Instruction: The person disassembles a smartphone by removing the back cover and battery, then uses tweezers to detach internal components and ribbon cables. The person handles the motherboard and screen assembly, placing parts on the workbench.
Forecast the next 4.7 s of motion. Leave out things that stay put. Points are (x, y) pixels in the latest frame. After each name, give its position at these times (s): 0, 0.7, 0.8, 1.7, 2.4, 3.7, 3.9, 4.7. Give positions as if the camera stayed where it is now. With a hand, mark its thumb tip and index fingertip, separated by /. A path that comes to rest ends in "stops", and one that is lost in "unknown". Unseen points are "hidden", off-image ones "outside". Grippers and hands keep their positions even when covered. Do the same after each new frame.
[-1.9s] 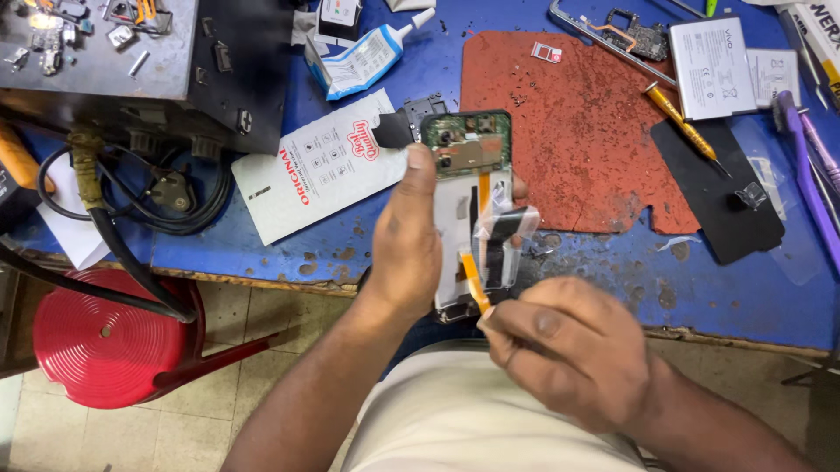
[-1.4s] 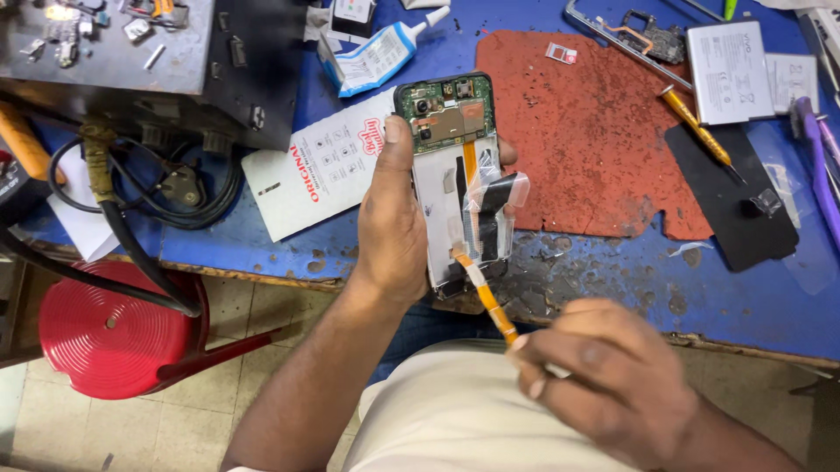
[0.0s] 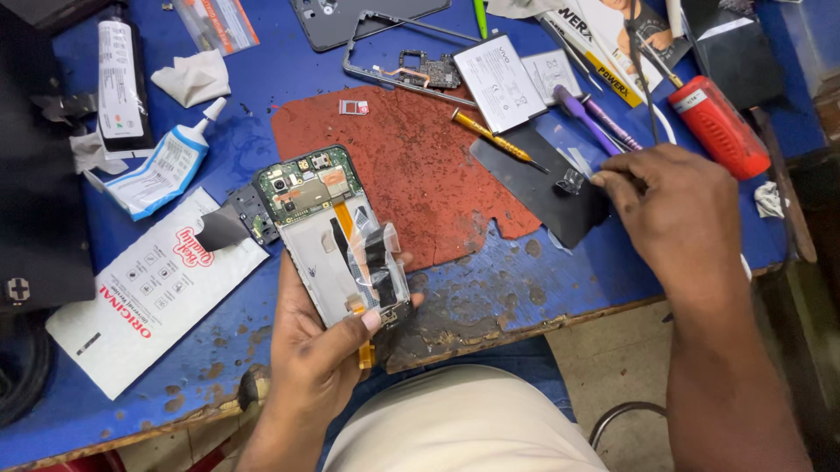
opened smartphone: (335, 244) (333, 247) (327, 251) (342, 255) (340, 257) (318, 273) (329, 276) (351, 206)
metal tweezers: hidden (628, 116) (619, 126) (424, 347) (429, 351) hidden hidden (512, 268)
left hand: (372, 318)/(333, 218) (369, 320)/(330, 219) (368, 322)/(325, 220) (374, 322)/(322, 222) (372, 327)/(314, 222) (315, 339)/(309, 220) (325, 341)/(309, 219) (326, 319)/(266, 207)
right hand: (602, 173)/(611, 161) (636, 149)/(641, 137) (619, 157)/(624, 147) (396, 339)/(395, 329) (392, 353)/(397, 337) (395, 402)/(384, 317) (404, 379)/(382, 310) (449, 291)/(448, 258)

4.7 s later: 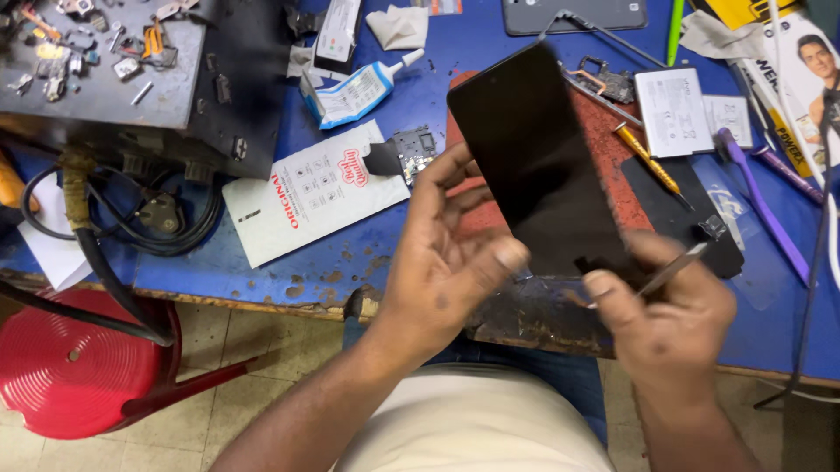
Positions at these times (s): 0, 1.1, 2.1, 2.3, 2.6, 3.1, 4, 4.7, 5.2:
opened smartphone: (545, 170) (453, 253) (476, 281) (479, 279) (488, 276) (499, 280) (483, 314) (480, 337) (509, 369)
metal tweezers: (656, 281) (620, 209) (639, 227) stops
purple toothbrush: (761, 206) (761, 206) (772, 195) (821, 207) (796, 192) stops
small flat metal blade: (728, 219) (728, 219) (728, 219) (728, 219) (728, 219) (728, 219) (735, 233) (657, 256) (532, 294)
left hand: (517, 249)/(474, 148) (376, 282)/(389, 144) (426, 311)/(407, 191) (429, 303)/(416, 192) (439, 299)/(428, 186) (443, 294)/(447, 188) (398, 267)/(485, 201) (410, 261)/(509, 230) (481, 288)/(548, 274)
right hand: (590, 279)/(601, 249) (609, 237)/(636, 189) (768, 266)/(773, 235) (803, 282)/(829, 254) (811, 249)/(819, 243) (750, 221)/(772, 220) (743, 252)/(756, 248) (760, 259)/(775, 251) (560, 313)/(558, 289)

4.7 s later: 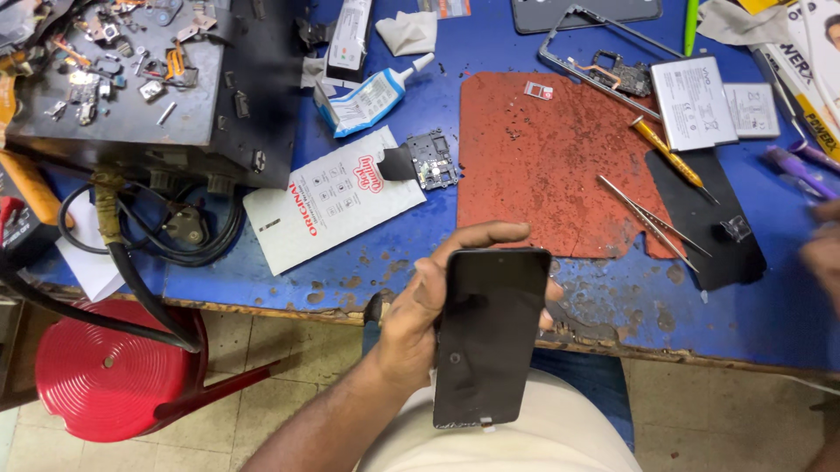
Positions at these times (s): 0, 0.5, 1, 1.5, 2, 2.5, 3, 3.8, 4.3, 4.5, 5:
opened smartphone: (490, 338) (519, 371) (518, 379) (515, 378) (513, 380) (515, 329) (480, 251) (607, 196) (609, 176) stops
small flat metal blade: (676, 254) (543, 295) (541, 298) (537, 298) (540, 307) (652, 266) (597, 248) (653, 200) (693, 165) (673, 145) (665, 145)
left hand: (417, 263)/(517, 230) (489, 289)/(559, 274) (498, 292)/(563, 290) (503, 296)/(580, 280) (508, 303)/(584, 302) (458, 246)/(550, 201) (418, 313)/(389, 142) (588, 247)/(624, 131) (597, 206)/(606, 124) (598, 203)/(614, 122) (599, 202)/(613, 118)
right hand: (783, 257)/(799, 247) (571, 314)/(568, 289) (574, 314)/(573, 287) (563, 329)/(564, 294) (573, 329)/(568, 296) (657, 286)/(662, 263) (551, 359)/(590, 236) (684, 221)/(730, 130) (706, 169)/(731, 149) (683, 163)/(703, 151) (682, 179)/(692, 156)

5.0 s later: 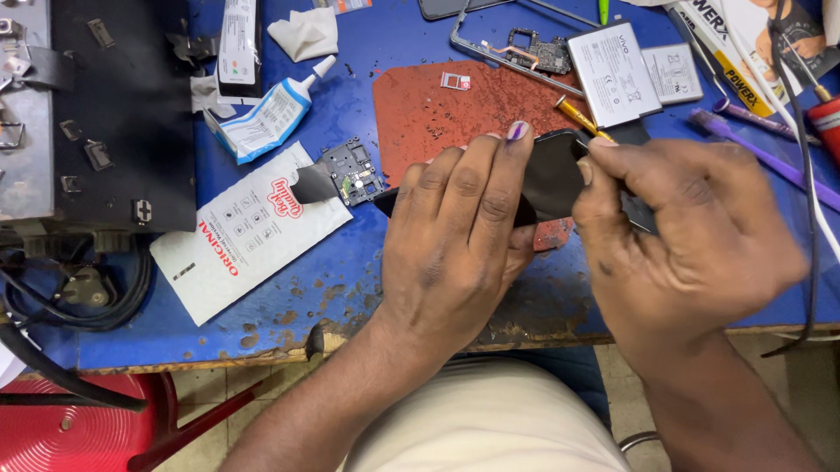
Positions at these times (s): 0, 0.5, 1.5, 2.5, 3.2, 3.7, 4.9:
opened smartphone: (525, 184) (496, 164) (511, 166) (466, 216) (422, 247) (427, 244) (431, 259)
small flat metal blade: (583, 146) hidden hidden (535, 234) (539, 254) hidden (443, 209)
left hand: (525, 211)/(518, 126) (513, 197)/(458, 106) (517, 215)/(481, 105) (440, 237)/(423, 163) (270, 231)/(348, 182) (304, 190)/(385, 178) (391, 209)/(420, 211)
right hand: (606, 178)/(611, 156) (681, 160)/(705, 147) (661, 192)/(671, 183) (553, 231)/(548, 226) (555, 255)/(560, 238) (538, 232)/(550, 210) (470, 221)/(459, 206)

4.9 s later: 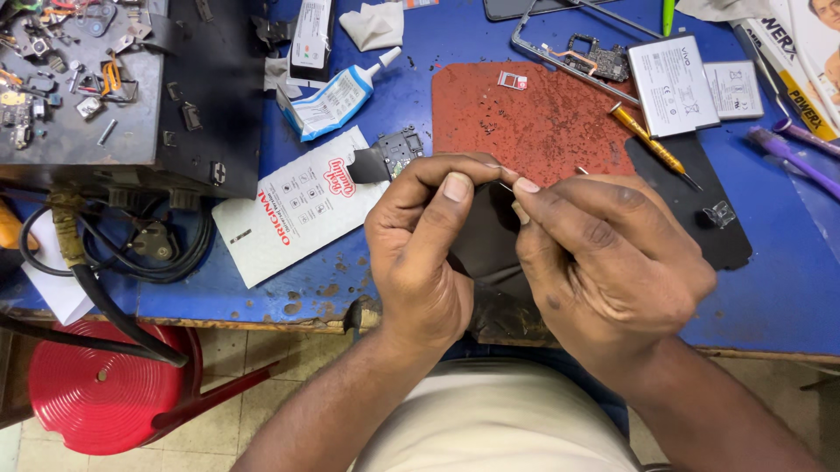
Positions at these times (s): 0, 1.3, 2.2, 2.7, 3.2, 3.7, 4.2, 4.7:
opened smartphone: (488, 233) (507, 254) (527, 261) (538, 264) (561, 211) (556, 194) (545, 190) (546, 191)
small flat metal blade: (507, 186) (535, 206) (553, 236) (572, 242) (601, 203) (593, 174) (577, 177) (573, 183)
left hand: (457, 184)/(483, 189) (478, 203)/(505, 209) (498, 226)/(522, 233) (515, 227)/(535, 234) (572, 178)/(567, 164) (566, 190)/(541, 170) (568, 208)/(539, 189) (558, 202)/(535, 196)
right hand: (528, 202)/(525, 181) (552, 220)/(563, 201) (583, 237)/(587, 214) (594, 243)/(604, 218) (617, 206)/(626, 183) (601, 175)/(613, 156) (592, 180)/(599, 162) (592, 183)/(593, 166)

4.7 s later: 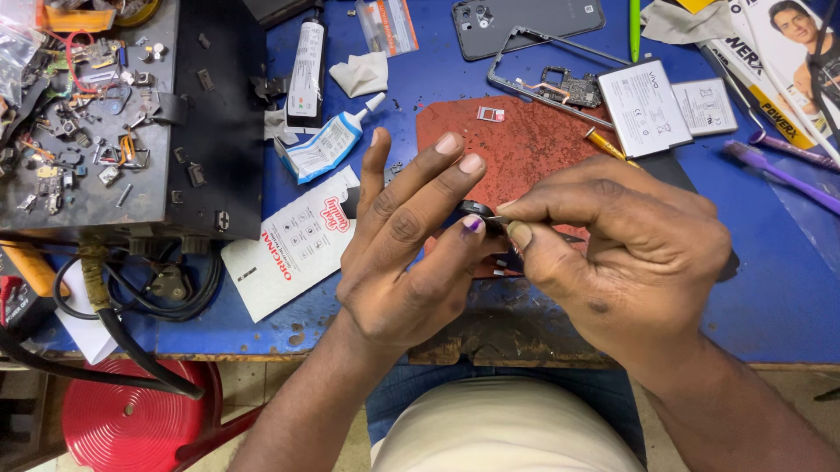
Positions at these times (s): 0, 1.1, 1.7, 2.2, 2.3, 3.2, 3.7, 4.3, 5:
opened smartphone: (486, 226) (470, 239) (467, 237) (452, 247) (460, 245) (491, 208) (490, 207) (476, 205) (466, 203)
small flat metal blade: (496, 219) (560, 219) (569, 230) (583, 235) stops
black plastic sheet: (667, 168) (667, 168) (667, 168) (667, 168) (667, 168) (659, 218) (767, 153) (729, 156) (735, 152)
left hand: (502, 234)/(471, 232) (432, 223)/(435, 213) (419, 231)/(419, 225) (434, 212)/(367, 221) (441, 210)/(378, 222) (499, 201)/(475, 202) (464, 199)/(464, 196) (437, 195)/(442, 196) (411, 198)/(420, 207)
right hand: (525, 217)/(520, 202) (580, 220)/(583, 206) (574, 250)/(576, 240) (616, 304)/(626, 301) (621, 305)/(634, 303) (639, 224)/(680, 150) (785, 160)/(824, 151) (708, 156)/(742, 154) (720, 142)/(747, 129)

